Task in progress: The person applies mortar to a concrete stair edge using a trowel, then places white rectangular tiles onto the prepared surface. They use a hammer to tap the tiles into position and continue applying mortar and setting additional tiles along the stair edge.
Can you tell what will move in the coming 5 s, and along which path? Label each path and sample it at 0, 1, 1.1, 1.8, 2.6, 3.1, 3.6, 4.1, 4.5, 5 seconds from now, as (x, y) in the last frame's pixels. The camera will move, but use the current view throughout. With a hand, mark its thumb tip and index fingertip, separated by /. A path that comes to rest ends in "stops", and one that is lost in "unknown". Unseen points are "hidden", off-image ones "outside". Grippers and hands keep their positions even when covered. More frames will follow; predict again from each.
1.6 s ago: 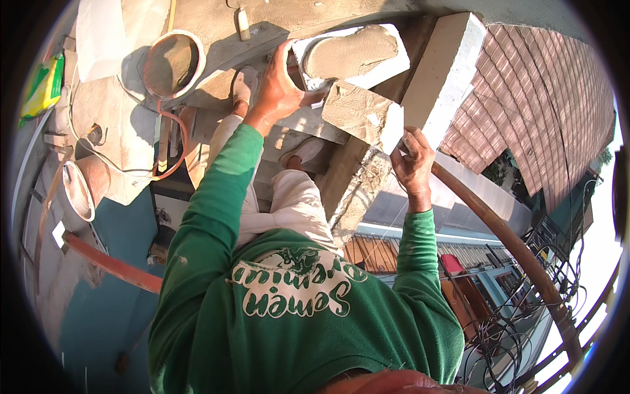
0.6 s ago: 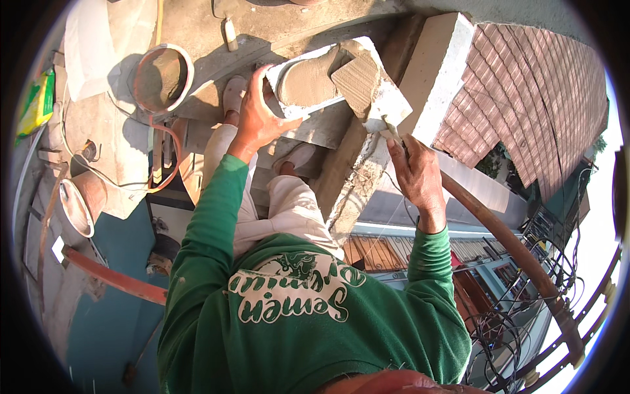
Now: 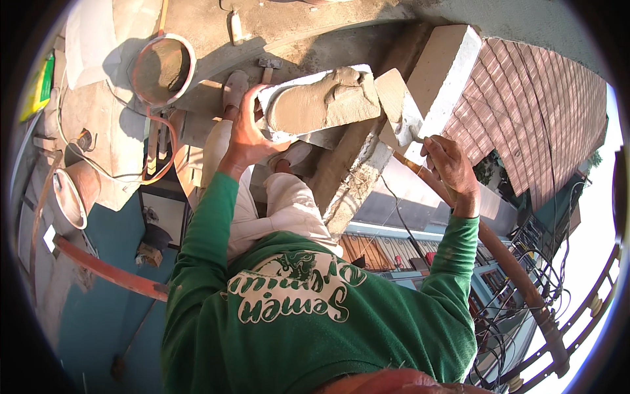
white rectangular block: (320, 100) (268, 111) (268, 111) (303, 101) (353, 69) (358, 65) (354, 84) (343, 209) (355, 223) (363, 209)
square trowel with wooden handle: (406, 116) hidden hidden hidden outside stops
left hand: (291, 143)/(267, 87) (242, 145)/(228, 91) (241, 145)/(227, 91) (293, 149)/(257, 114) (313, 158)/(335, 142) (349, 94)/(376, 104) (361, 86)/(383, 101) (347, 187)/(371, 205) (360, 211)/(378, 228) (363, 192)/(386, 210)
right hand: (427, 141)/(425, 155) (354, 59)/(343, 40) (356, 79)/(344, 59) (265, 153)/(308, 132) (312, 93)/(362, 111) (320, 87)/(363, 103) (310, 102)/(350, 107) (305, 240)/(346, 229) (323, 258)/(357, 252) (336, 241)/(365, 236)

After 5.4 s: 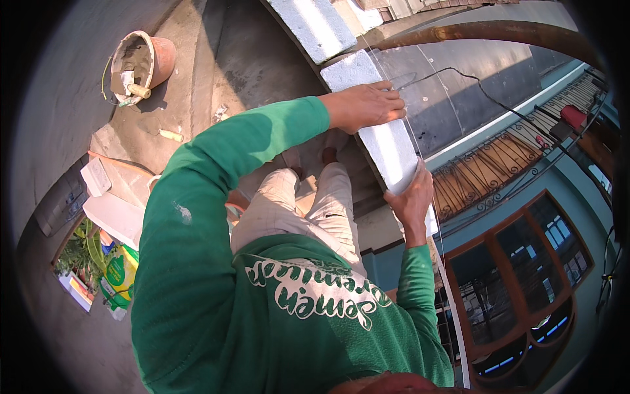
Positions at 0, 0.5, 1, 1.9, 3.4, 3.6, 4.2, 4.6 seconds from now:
white rectangular block: (382, 136) (380, 134) (383, 133) (394, 162) (384, 154) (387, 156) (383, 144) (387, 147)
left hand: (363, 117)/(399, 116) (352, 113)/(396, 108) (351, 109)/(393, 108) (336, 108)/(389, 103) (324, 97)/(367, 91) (332, 110)/(365, 86) (369, 116)/(333, 52) (376, 114)/(339, 52)
right hand: (392, 192)/(420, 159) (389, 186)/(418, 153) (385, 189)/(414, 154) (419, 236)/(422, 239) (412, 223)/(411, 224) (411, 223)/(412, 225) (415, 226)/(414, 225) (420, 225)/(418, 224)

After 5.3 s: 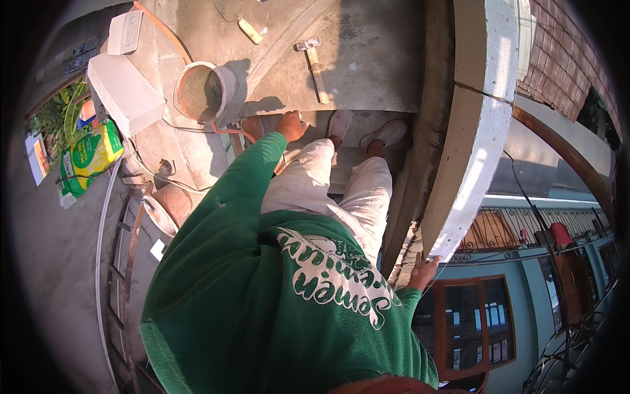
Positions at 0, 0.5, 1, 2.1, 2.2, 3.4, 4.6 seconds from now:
white rectangular block: (467, 175) (464, 149) stops
hammer with wooden handle: (315, 69) (315, 69) (318, 65) (308, 71) (309, 70) (298, 93) (288, 135)
left hand: (308, 124)/(296, 115) (327, 189)/(314, 170) (317, 156)/(310, 152) (320, 103)/(322, 99) (321, 107)/(321, 101) (308, 133)/(298, 122) (303, 175)/(294, 166)
right hand: (443, 256)/(434, 252) (363, 153)/(370, 149) (320, 98)/(336, 90) (329, 79)/(324, 76) (328, 79)/(324, 76) (339, 53)/(344, 40) (344, 37)/(334, 15)

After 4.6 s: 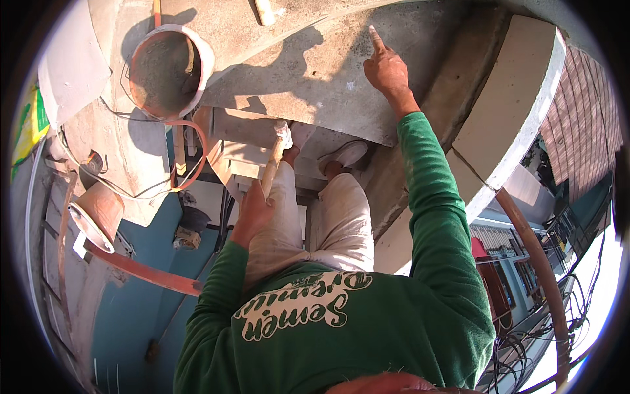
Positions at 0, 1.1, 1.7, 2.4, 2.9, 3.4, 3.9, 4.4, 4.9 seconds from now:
hammer with wooden handle: (274, 161) (251, 179) (255, 178) (264, 164) (311, 183) (318, 237) (321, 257) (304, 259) (327, 272)
left hand: (270, 199)/(259, 186) (251, 215)/(241, 204) (256, 211)/(245, 202) (264, 200)/(264, 193) (302, 221)/(305, 208) (363, 227)/(380, 200) (401, 235)/(427, 217) (320, 167)/(319, 132) (290, 162)/(278, 128)
right hand: (370, 59)/(371, 29) (324, 97)/(318, 85) outside (353, 133)/(367, 123) (310, 185)/(297, 179) (310, 232)/(309, 233) (307, 264)/(323, 255) (290, 268)/(298, 265) (312, 280)/(323, 274)

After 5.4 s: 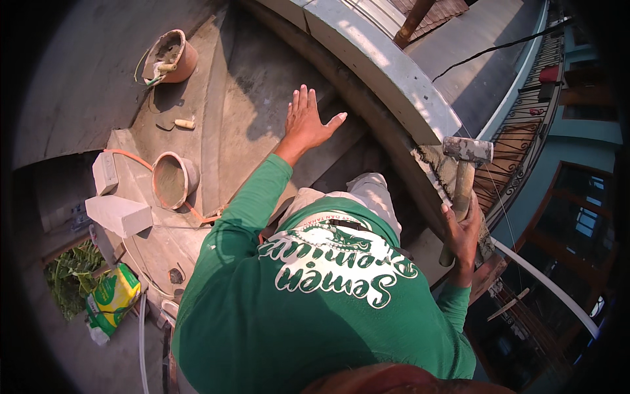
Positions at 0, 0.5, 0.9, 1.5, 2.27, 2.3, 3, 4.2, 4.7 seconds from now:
white rectangular block: (389, 69) (382, 88) (379, 84) (375, 79) (375, 80) (375, 79) (374, 87) (378, 85) (385, 78)
hammer with wooden handle: (463, 187) (495, 116) (440, 82) (388, 57) (379, 62) (379, 63) (502, 115) (443, 180) (449, 197)
left hand: (344, 117)/(308, 89) (399, 75)/(360, 33) unknown
right hand: (445, 205)/(462, 187) (498, 118)/(491, 112) (439, 78)/(431, 82) (383, 52)/(381, 59) (373, 57)/(373, 69) (374, 57)/(374, 70) (492, 117)/(491, 114) (438, 169)/(436, 174) (437, 201)/(438, 206)

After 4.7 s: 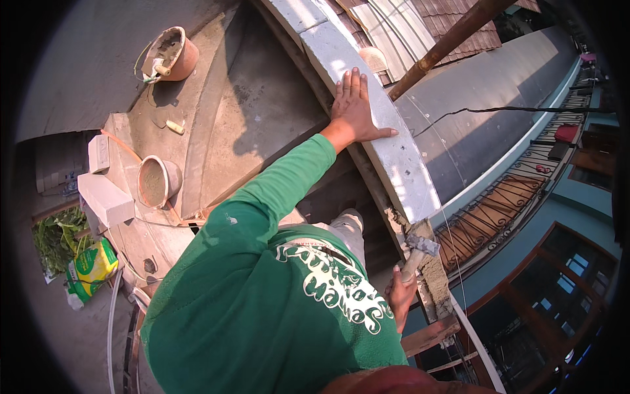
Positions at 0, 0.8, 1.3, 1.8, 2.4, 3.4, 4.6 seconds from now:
white rectangular block: (379, 128) (375, 128) (373, 117) (375, 122) (374, 125) (374, 122) (359, 128)
hammer with wooden handle: (411, 266) (343, 45) (351, 39) (344, 45) (386, 263) (398, 252) (386, 283)
left hand: (393, 132)/(359, 74) (394, 127)/(363, 71) (393, 129)/(362, 71) (394, 129)/(361, 70) (380, 122)/(351, 64) (370, 113)/(344, 59) (355, 113)/(334, 61)
right hand: (397, 267)/(398, 271) (353, 57)/(353, 36) (358, 50)/(357, 29) (352, 55)/(347, 33) (375, 267)/(383, 260) (403, 235)/(404, 239) (382, 274)/(384, 274)

